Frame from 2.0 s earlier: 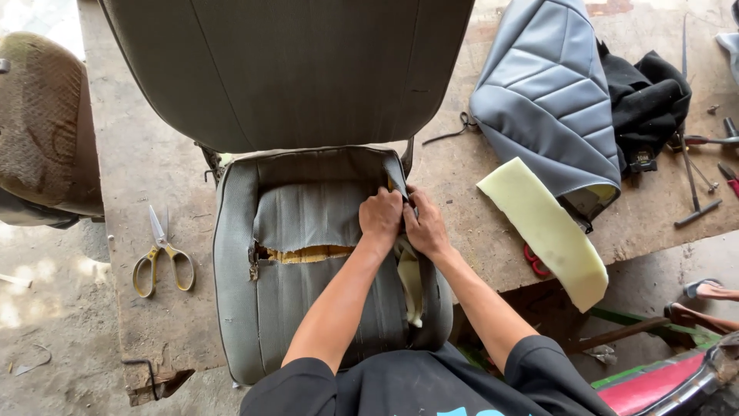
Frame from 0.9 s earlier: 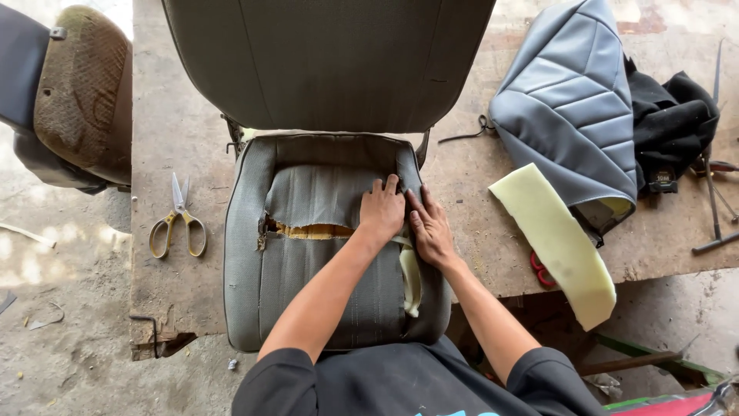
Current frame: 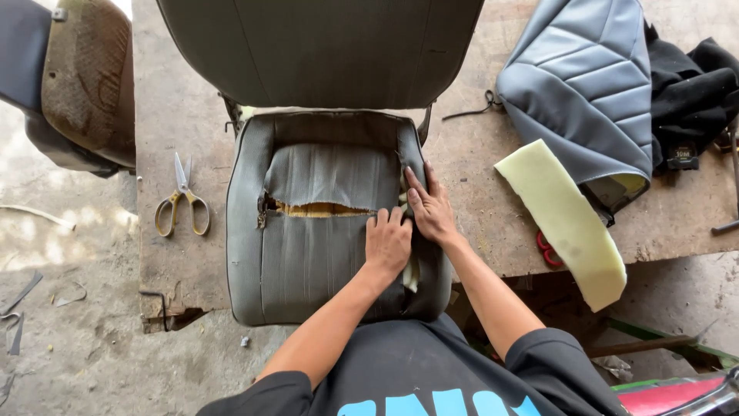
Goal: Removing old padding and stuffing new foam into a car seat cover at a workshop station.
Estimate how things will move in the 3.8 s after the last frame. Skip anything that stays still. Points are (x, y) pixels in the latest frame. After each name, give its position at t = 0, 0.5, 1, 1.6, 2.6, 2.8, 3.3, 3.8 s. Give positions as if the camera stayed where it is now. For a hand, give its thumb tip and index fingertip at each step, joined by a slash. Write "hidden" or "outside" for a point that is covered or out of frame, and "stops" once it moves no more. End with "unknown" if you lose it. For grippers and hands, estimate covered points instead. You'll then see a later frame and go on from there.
left hand: (404, 233)/(402, 237) (412, 272)/(411, 258) (410, 262)/(409, 240) (261, 206)/(220, 205) (254, 212)/(242, 230) (261, 209)/(232, 213) (268, 219)/(260, 220) (267, 221)/(266, 225)
right hand: (412, 194)/(407, 171) (422, 246)/(428, 219) (419, 253)/(420, 226) (420, 251)/(419, 223) (436, 244)/(433, 217) (436, 243)/(433, 217) (347, 238)/(332, 222) (292, 224)/(294, 222)

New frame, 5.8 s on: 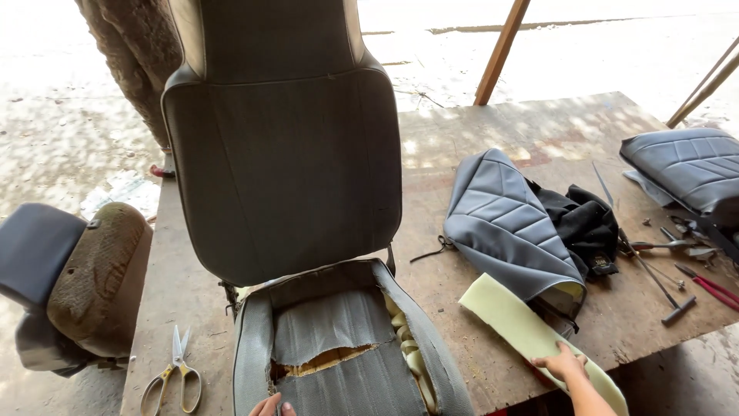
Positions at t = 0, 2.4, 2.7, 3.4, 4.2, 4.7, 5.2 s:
pale yellow foam strip: (533, 339) (489, 315) (513, 316) (513, 316) (513, 316) hidden hidden
smaller pale yellow foam piece: hidden hidden (260, 411) (349, 401) (327, 360) (285, 359) (281, 352)
right hand: (532, 358)/(560, 340) (476, 274)/(477, 275) (431, 300)/(435, 288) (367, 407)/(347, 394) (340, 350)/(316, 361) (287, 365)/(290, 341) (276, 364)/(279, 340)

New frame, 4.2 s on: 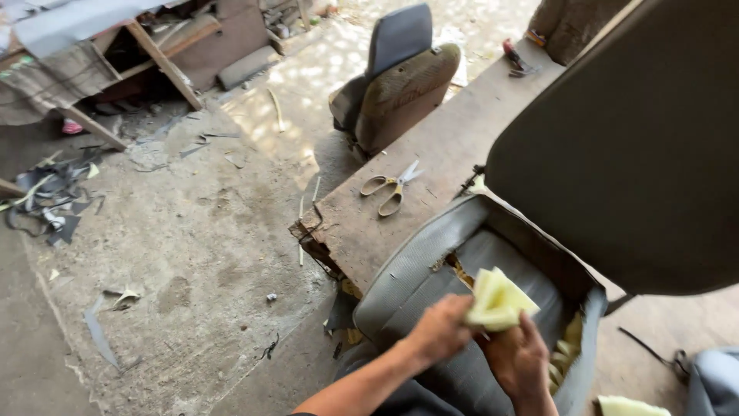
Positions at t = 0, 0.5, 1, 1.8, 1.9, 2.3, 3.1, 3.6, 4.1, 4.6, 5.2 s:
smaller pale yellow foam piece: (499, 300) (471, 263) (474, 256) (462, 252) (462, 256) (457, 257) hidden hidden hidden hidden hidden
left hand: (485, 332)/(477, 300) (466, 284)/(449, 255) (452, 254)/(443, 244) (444, 262)/(437, 247) (444, 261)/(438, 247) (439, 247)/(437, 248) (446, 249)/(440, 250) (424, 240)/(414, 232) (455, 206)/(451, 211) (430, 207)/(433, 211) (414, 262)/(388, 254)
right hand: (519, 309)/(488, 290) (471, 267)/(483, 257) (467, 259)/(481, 248) (462, 255)/(460, 236) (464, 257)/(460, 242) (460, 281)/(454, 251) (446, 263)/(456, 267) (456, 275)/(444, 258) (446, 277)/(453, 263) (449, 269)/(447, 262) (430, 299)/(435, 259)

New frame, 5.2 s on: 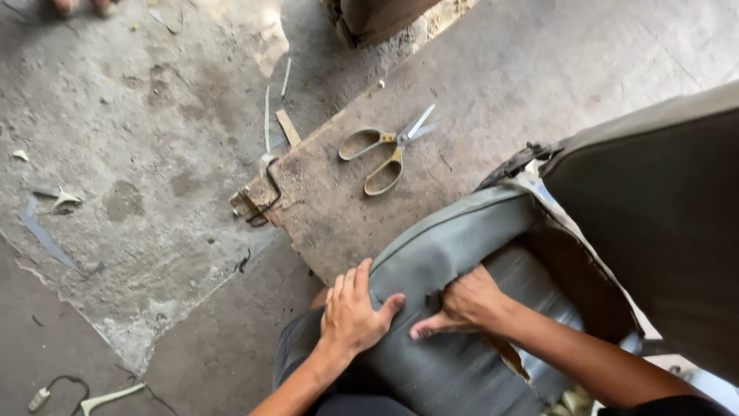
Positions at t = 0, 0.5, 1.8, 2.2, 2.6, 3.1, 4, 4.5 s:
left hand: (401, 295)/(366, 259) (385, 294)/(364, 265) (379, 286)/(366, 264) (384, 287)/(367, 264) (350, 278)/(358, 266) (390, 307)/(363, 262) (427, 256)/(401, 231) (437, 255)/(424, 216)
right hand: (416, 340)/(430, 269) (446, 339)/(448, 299) (459, 349)/(467, 304) (434, 343)/(462, 299) (432, 341)/(460, 300) (428, 329)/(457, 309) (430, 256)/(434, 219) (457, 306)/(483, 271)

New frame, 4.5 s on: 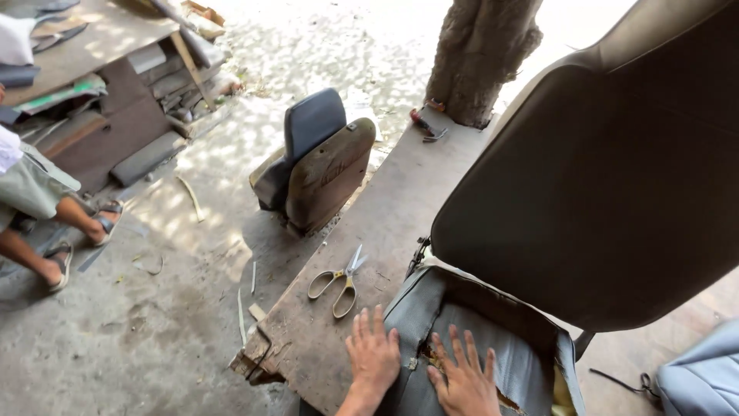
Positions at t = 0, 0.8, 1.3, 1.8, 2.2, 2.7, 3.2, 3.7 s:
left hand: (399, 329)/(380, 307) (430, 354)/(428, 326) (511, 414)/(506, 381) (497, 409)/(503, 381) outside outside outside outside
right hand: (430, 365)/(437, 332) (511, 410)/(542, 380) outside/(567, 409) outside/(575, 415) outside outside outside outside

